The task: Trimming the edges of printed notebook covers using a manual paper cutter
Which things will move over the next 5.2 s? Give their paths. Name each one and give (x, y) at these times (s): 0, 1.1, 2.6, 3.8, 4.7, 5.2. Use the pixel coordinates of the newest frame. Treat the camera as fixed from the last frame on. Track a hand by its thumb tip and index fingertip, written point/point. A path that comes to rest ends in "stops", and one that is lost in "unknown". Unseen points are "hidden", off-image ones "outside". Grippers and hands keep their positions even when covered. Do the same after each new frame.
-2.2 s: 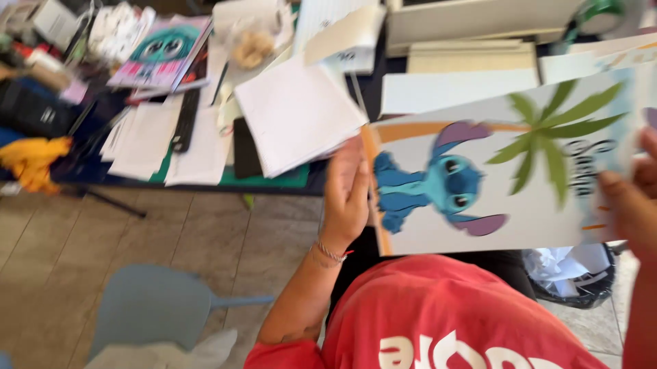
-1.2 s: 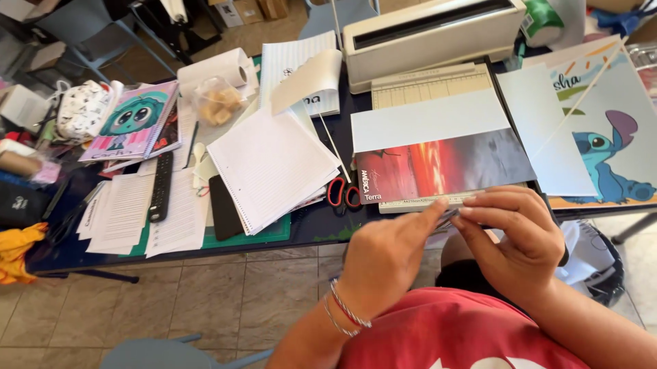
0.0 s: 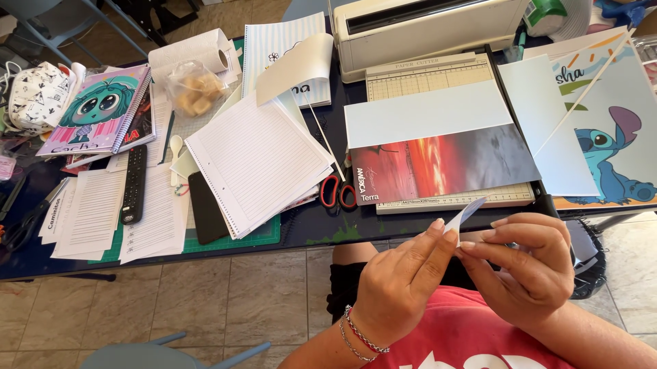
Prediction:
Stitch "Sasha" printed cover sheet: (459, 223) (458, 226) (457, 228) (443, 252) (410, 301) (405, 312)
left hand: (438, 253)/(452, 234) (436, 258)/(453, 238) (436, 260)/(455, 240) (417, 241)/(417, 246) (408, 286)/(409, 289) (410, 300)/(409, 289)
right hand: (460, 244)/(471, 246) (465, 247)/(472, 251) (467, 245)/(473, 254) (455, 263)/(452, 270) (446, 359)/(430, 346) (436, 308)/(423, 300)

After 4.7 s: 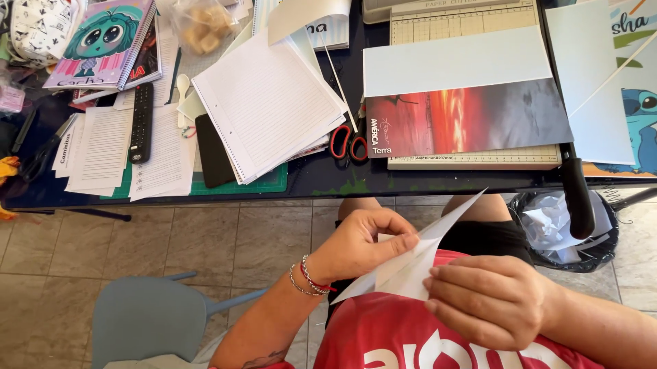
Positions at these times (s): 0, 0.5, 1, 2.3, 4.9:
Stitch "Sasha" printed cover sheet: (416, 256) (409, 267) (419, 277) (411, 318) hidden
sunset "América Terra" notebook cover with white half: (464, 90) (464, 90) (464, 90) (464, 90) (443, 93)
left hand: (415, 242)/(415, 246) (415, 257)/(415, 246) (388, 275)/(411, 274) (357, 302)/(369, 261) unknown
right hand: (447, 313)/(431, 300) (442, 265)/(429, 256) (436, 290)/(431, 294) (483, 341)/(460, 326) (457, 147)/(444, 158)

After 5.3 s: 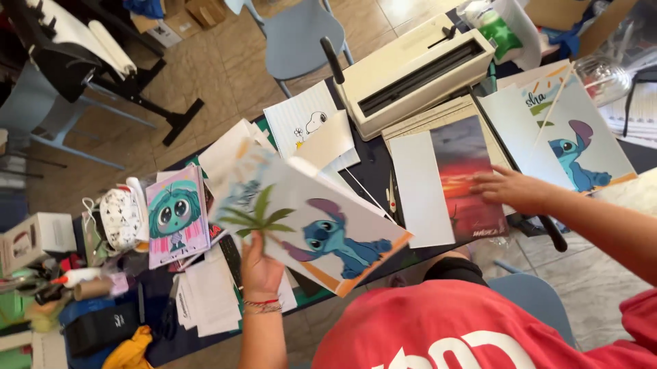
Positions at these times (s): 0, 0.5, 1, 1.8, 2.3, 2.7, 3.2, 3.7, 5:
Stitch "Sasha" printed cover sheet: (308, 223) (438, 181) (469, 171) (470, 159) (471, 165) (470, 165) (469, 164) (468, 167) (466, 169)
sunset "América Terra" notebook cover with white half: (443, 184) (477, 113) (452, 115) hidden hidden hidden hidden hidden hidden
left hand: (260, 231)/(259, 212) (395, 167)/(394, 161) (427, 164)/(428, 159) (429, 152)/(430, 152) (426, 159)/(429, 159) (426, 160)/(427, 160) (427, 160)/(427, 161) (426, 162)/(424, 162) (421, 166)/(420, 167)
right hand: (509, 197)/(485, 202) (492, 136)/(476, 135) (491, 135)/(493, 136) (486, 130)/(489, 135) (487, 133)/(494, 137) (487, 133)/(497, 133) (487, 135)/(499, 132) (485, 139)/(498, 134) (485, 143)/(484, 126)

